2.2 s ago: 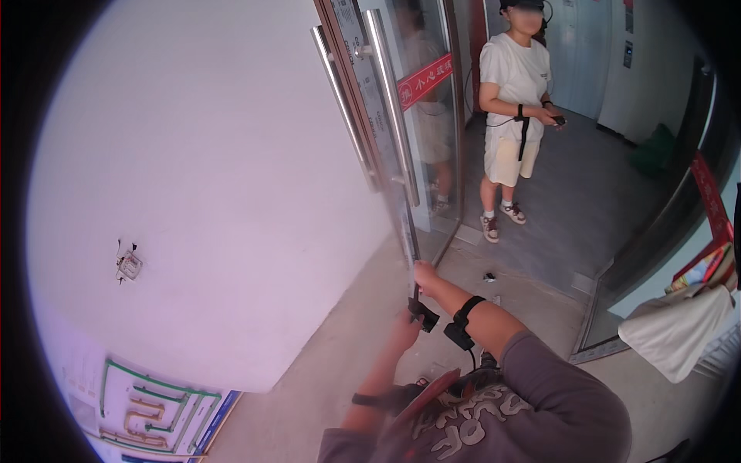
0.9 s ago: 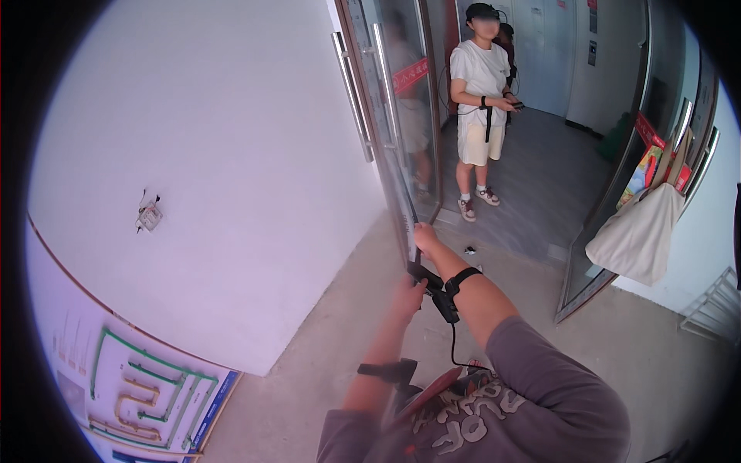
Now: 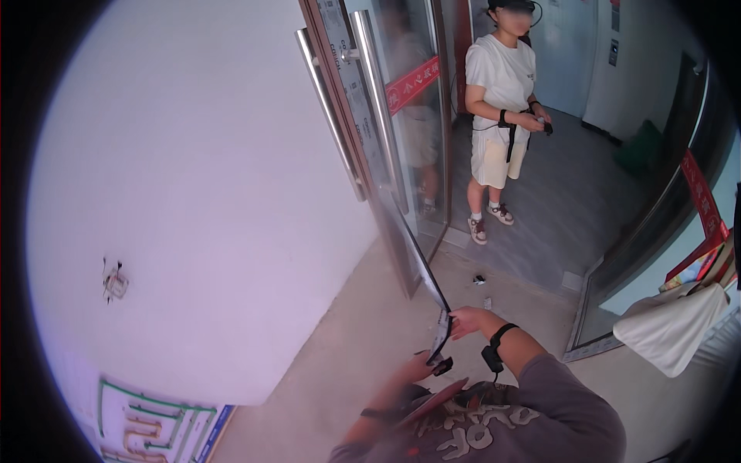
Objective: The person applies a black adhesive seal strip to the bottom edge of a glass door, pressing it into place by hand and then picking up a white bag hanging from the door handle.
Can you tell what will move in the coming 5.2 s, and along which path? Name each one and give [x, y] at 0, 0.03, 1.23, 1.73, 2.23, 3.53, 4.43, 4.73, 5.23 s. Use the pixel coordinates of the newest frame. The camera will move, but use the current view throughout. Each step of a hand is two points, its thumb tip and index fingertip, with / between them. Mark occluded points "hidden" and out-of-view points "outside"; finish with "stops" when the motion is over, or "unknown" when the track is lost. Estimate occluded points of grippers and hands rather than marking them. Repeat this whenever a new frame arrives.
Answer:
black and white adhesive film strip: [445, 310] [444, 310] [431, 331] [381, 334] [355, 337] [378, 311] [380, 295] [326, 299] [321, 306]
left hand: [436, 365]/[433, 361] [432, 364]/[431, 358] [423, 372]/[418, 370] [384, 393]/[377, 396] [349, 398]/[348, 398] [370, 407]/[373, 402] [329, 345]/[338, 338] [277, 343]/[280, 343] [279, 349]/[278, 354]
right hand: [447, 314]/[441, 322] [446, 313]/[440, 322] [428, 314]/[421, 331] [388, 303]/[386, 322] [367, 314]/[363, 331] [401, 250]/[396, 260] [388, 225]/[384, 238] [386, 222]/[382, 230] [386, 221]/[381, 232]

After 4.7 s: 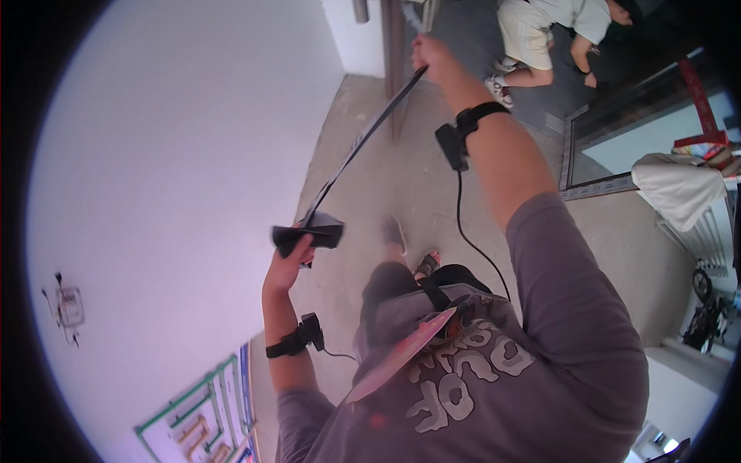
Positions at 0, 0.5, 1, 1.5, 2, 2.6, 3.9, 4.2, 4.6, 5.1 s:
black and white adhesive film strip: [361, 141] [354, 154] [361, 94] [406, 68] [417, 72] [412, 68] [394, 39] [405, 52] [456, 234] [436, 337]
left hand: [307, 231]/[310, 230] [309, 239]/[309, 248] [294, 136]/[310, 142] [409, 55]/[405, 59] [415, 61]/[417, 66] [406, 62]/[405, 64] [395, 45]/[398, 49] [405, 57]/[410, 62] [451, 219]/[457, 214] [432, 340]/[444, 321]
right hand: [417, 36]/[414, 45] [418, 35]/[414, 47] [429, 64]/[427, 71] [413, 79]/[414, 84] [408, 81]/[404, 83] [402, 73]/[398, 73] [406, 67]/[398, 67] [407, 83]/[402, 84] [451, 253]/[444, 256] [448, 356]/[446, 353]

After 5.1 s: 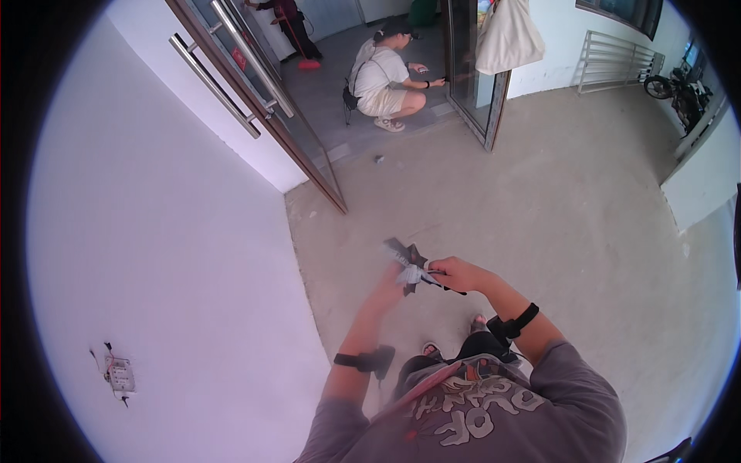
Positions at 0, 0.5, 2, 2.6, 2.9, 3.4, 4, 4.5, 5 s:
black and white adhesive film strip: [415, 270] [487, 254] [466, 180] [481, 134] [482, 143] [409, 123] [458, 160] [465, 163] [474, 173]
left hand: [415, 275]/[414, 257] [482, 270]/[484, 250] [428, 225]/[434, 210] [442, 179]/[434, 172] [437, 178]/[432, 180] [394, 161]/[389, 165] [450, 172]/[442, 170] [463, 177]/[454, 174] [471, 187]/[461, 182]
right hand: [435, 275]/[435, 277] [508, 264]/[505, 265] [503, 165]/[505, 173] [537, 116]/[536, 122] [533, 111]/[528, 118] [514, 128]/[513, 130] [445, 152]/[445, 155] [453, 153]/[452, 162] [450, 169]/[450, 175]

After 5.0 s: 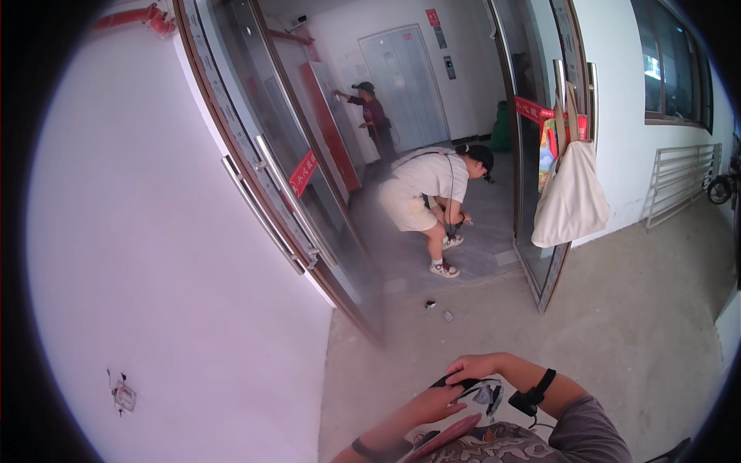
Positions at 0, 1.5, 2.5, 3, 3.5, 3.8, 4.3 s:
black and white adhesive film strip: [475, 391] [431, 371] [372, 365] [415, 367] [433, 398] [424, 406] [414, 396]
left hand: [463, 406]/[457, 397] [414, 379]/[407, 361] [369, 379]/[359, 364] [397, 380]/[391, 368] [415, 418]/[415, 394] [407, 443]/[411, 408] [392, 412]/[388, 372]
right hand: [450, 384]/[451, 387] [453, 373]/[450, 378] [385, 374]/[371, 349] [415, 363]/[409, 356] [443, 399]/[439, 397] [457, 410]/[442, 410] [444, 400]/[435, 396]

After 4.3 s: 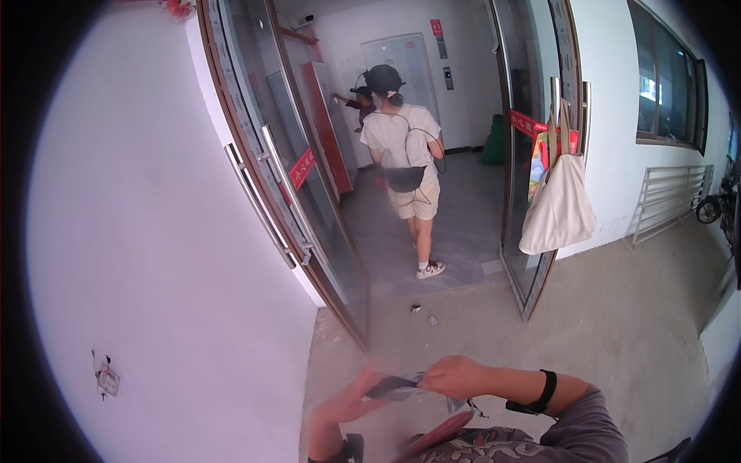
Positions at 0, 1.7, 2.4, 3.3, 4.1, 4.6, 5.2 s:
black and white adhesive film strip: [405, 387] [446, 307] [425, 316] [426, 349] [442, 366] [466, 372] [461, 295]
left hand: [384, 402]/[381, 361] [397, 312]/[390, 301] [382, 324]/[391, 313] [408, 358]/[414, 346] [427, 380]/[438, 356] [359, 400]/[395, 371] [460, 321]/[458, 299]
right hand: [434, 392]/[425, 388] [461, 312]/[466, 315] [452, 321]/[444, 324] [463, 321]/[462, 320] [451, 361]/[451, 356] [495, 352]/[495, 349] [460, 282]/[467, 263]

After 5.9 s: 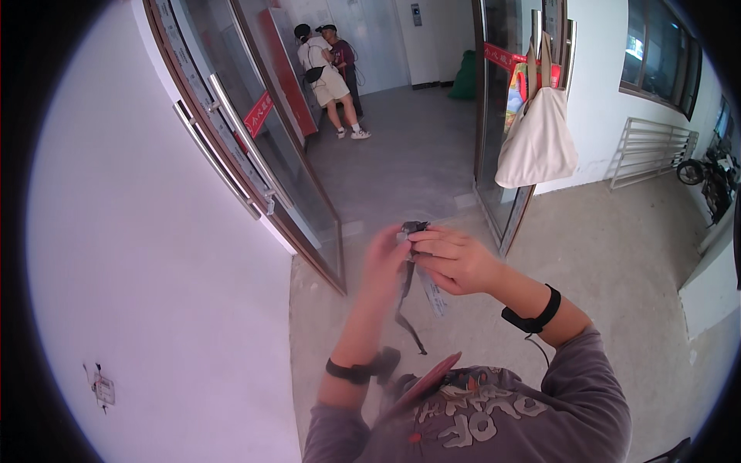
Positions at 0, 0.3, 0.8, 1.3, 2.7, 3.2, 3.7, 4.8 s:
black and white adhesive film strip: [413, 245] [402, 245] [387, 252] [381, 245] [428, 275] [426, 261] [439, 257] [418, 250]
left hand: [402, 244]/[403, 229] [394, 248]/[390, 234] [360, 250]/[358, 241] [352, 252]/[346, 238] [338, 305]/[335, 291] [390, 271]/[387, 249] [428, 256]/[426, 247] [407, 252]/[406, 245]
right hand: [437, 265]/[424, 257] [435, 271]/[422, 258] [495, 202]/[495, 197] [404, 277]/[397, 275] [527, 248]/[532, 235] [465, 241]/[461, 234] [503, 178]/[497, 162] [428, 251]/[425, 232]

